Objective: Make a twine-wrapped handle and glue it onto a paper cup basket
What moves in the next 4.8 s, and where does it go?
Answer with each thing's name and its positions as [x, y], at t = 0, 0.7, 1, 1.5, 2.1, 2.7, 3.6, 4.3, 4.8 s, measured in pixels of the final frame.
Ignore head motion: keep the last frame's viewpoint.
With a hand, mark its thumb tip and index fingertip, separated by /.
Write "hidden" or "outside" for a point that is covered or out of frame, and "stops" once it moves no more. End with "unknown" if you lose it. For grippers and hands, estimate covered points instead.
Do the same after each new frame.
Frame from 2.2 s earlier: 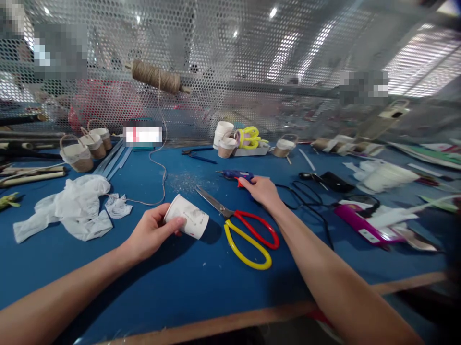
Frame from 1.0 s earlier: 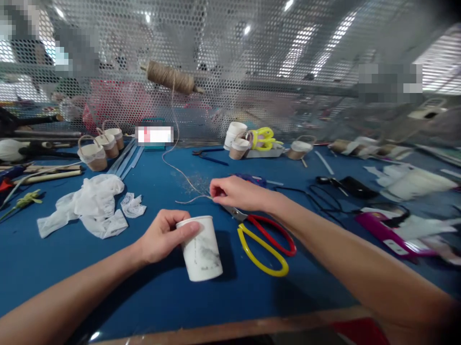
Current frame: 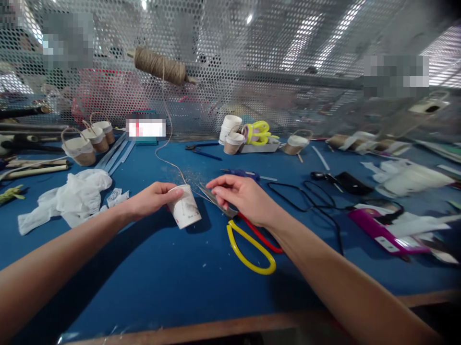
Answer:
left hand: [185, 190]/[185, 203] [198, 208]/[196, 203] [190, 201]/[188, 207] [181, 216]/[178, 223] [181, 220]/[179, 226] [180, 221]/[179, 227] [180, 221]/[179, 229] [183, 196]/[182, 190] [180, 194]/[173, 197]
right hand: [212, 190]/[205, 188] [202, 209]/[202, 207] [204, 209]/[202, 212] [209, 215]/[209, 220] [209, 217]/[210, 221] [210, 217]/[210, 223] [210, 218]/[211, 225] [208, 217]/[207, 220] [212, 205]/[213, 212]

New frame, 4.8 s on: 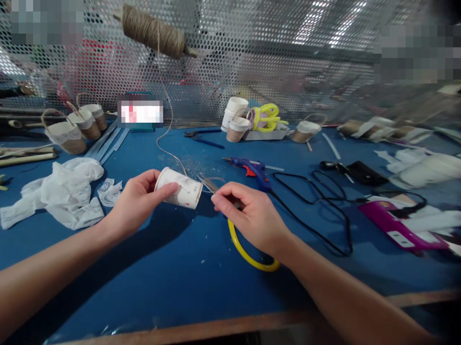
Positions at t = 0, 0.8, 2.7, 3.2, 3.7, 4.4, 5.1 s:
white paper cup: [179, 189] [180, 201] [182, 198] [182, 200] [187, 190] [178, 196] [174, 195]
blue hot glue gun: [254, 170] [254, 170] [254, 170] [254, 170] [254, 170] [250, 165] [261, 164]
left hand: [177, 185]/[169, 189] [178, 207]/[173, 204] unknown
right hand: [212, 198]/[213, 205] [199, 213]/[199, 211] [202, 206]/[208, 210] [202, 209]/[206, 211] [205, 198]/[210, 201] [244, 167]/[248, 168] [248, 179]/[246, 180]

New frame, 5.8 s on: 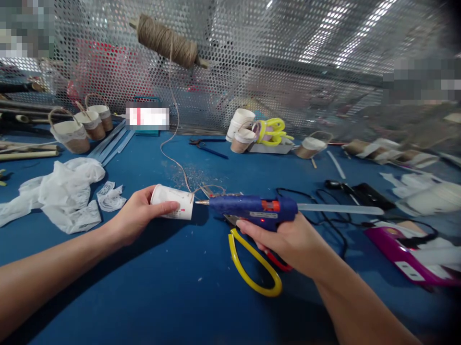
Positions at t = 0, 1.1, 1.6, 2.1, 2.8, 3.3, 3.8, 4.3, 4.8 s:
blue hot glue gun: [258, 211] [255, 213] [254, 214] [253, 214] [256, 214] [252, 212] [248, 210] [262, 189] [245, 178]
right hand: [237, 222]/[260, 242] [235, 223]/[238, 228] [233, 224]/[239, 231] [234, 228]/[245, 237] [237, 227]/[238, 230] unknown

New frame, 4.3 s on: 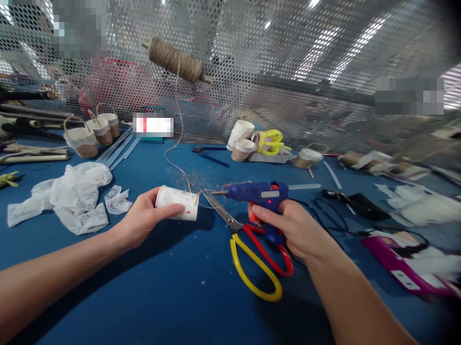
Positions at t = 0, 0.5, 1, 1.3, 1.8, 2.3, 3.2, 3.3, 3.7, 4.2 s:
white paper cup: [178, 203] [179, 204] [181, 218] stops
blue hot glue gun: [262, 196] [245, 186] [247, 193] stops
left hand: [184, 206]/[181, 198] [187, 209]/[180, 199] [191, 223]/[185, 211] [191, 225]/[185, 214] [191, 225]/[185, 214] [190, 225]/[185, 213] [189, 222]/[184, 211] stops
right hand: [249, 209]/[252, 216] [242, 186]/[250, 196] [217, 234]/[206, 227] [212, 236]/[202, 228] [209, 238]/[200, 233] stops

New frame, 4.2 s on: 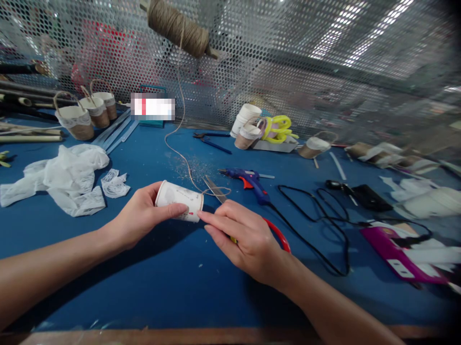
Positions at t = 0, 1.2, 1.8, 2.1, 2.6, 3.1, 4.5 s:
white paper cup: [180, 201] [179, 202] [178, 201] [180, 197] [184, 198] [184, 205] [189, 210]
left hand: [189, 206]/[184, 196] [188, 204]/[184, 194] [187, 199]/[183, 194] [188, 195]/[184, 191] [191, 200]/[185, 190] [191, 216]/[183, 198] [193, 228]/[191, 206]
right hand: [210, 225]/[198, 215] [210, 226]/[197, 212] [209, 233]/[200, 217] [219, 207]/[225, 214] [233, 178]/[234, 195] [209, 220]/[210, 219] [211, 213]/[213, 220]

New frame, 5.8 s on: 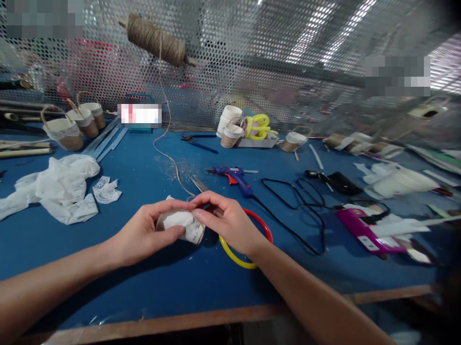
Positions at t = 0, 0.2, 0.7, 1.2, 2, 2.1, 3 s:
white paper cup: [182, 222] [183, 226] [176, 216] [175, 215] [175, 216] [176, 217] [166, 205]
left hand: [188, 227]/[195, 209] [190, 224]/[193, 215] [182, 208]/[181, 202] [182, 209]/[181, 202] [181, 215]/[190, 213] [181, 217]/[190, 214] [170, 201]/[178, 200]
right hand: [193, 211]/[189, 208] [192, 211]/[189, 208] [197, 212]/[197, 207] [189, 218]/[197, 222] [190, 219]/[199, 224] [194, 210]/[199, 215] [238, 184]/[239, 182]

